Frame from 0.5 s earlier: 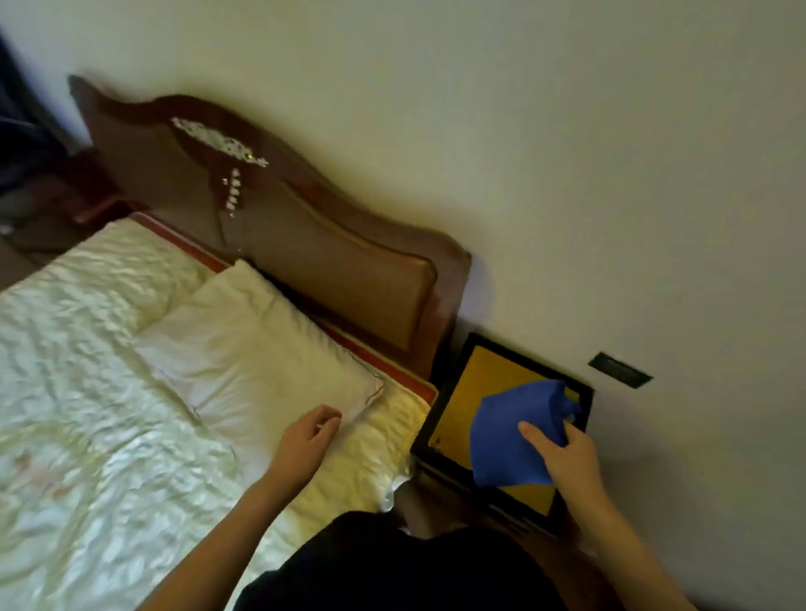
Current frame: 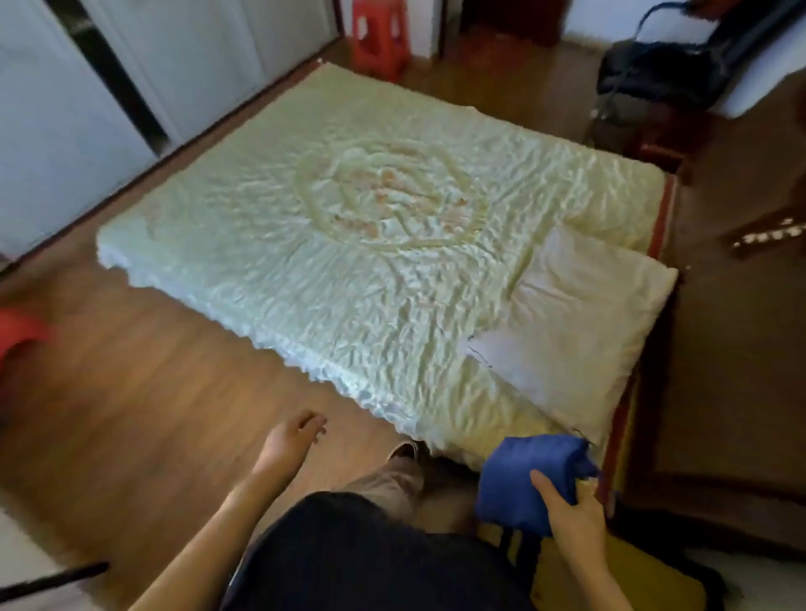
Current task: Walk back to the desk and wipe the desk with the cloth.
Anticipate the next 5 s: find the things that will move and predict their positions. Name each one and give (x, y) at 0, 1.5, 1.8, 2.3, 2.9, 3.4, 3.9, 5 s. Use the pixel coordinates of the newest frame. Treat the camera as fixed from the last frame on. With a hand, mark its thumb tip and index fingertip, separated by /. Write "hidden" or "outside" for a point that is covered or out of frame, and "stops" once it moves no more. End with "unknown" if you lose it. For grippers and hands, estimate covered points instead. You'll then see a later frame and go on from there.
folded blue cloth: (529, 483) (58, 236) outside outside outside (42, 33) (126, 20) outside
left hand: (320, 418)/(328, 428) outside outside outside outside outside (80, 3)/(80, 3) outside
right hand: (532, 471)/(545, 471) (55, 227)/(64, 231) outside outside outside (38, 26)/(53, 34) (128, 12)/(132, 22) outside

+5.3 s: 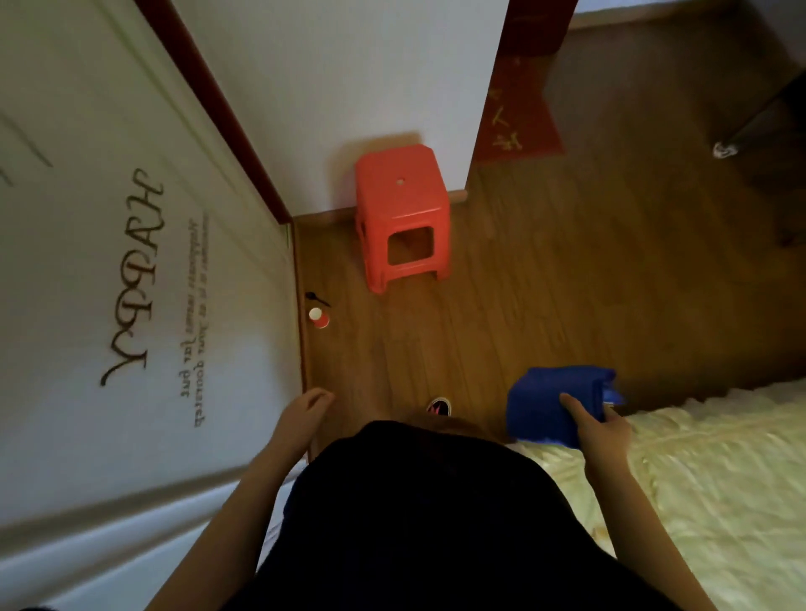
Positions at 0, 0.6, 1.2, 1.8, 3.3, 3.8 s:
folded blue cloth: (557, 404) (607, 220) (730, 160) outside outside outside
left hand: (330, 396)/(339, 405) (424, 175)/(423, 187) (573, 83)/(570, 92) (672, 22)/(663, 33) outside outside
right hand: (563, 395)/(572, 394) (618, 210)/(626, 221) (746, 148)/(746, 166) outside outside outside

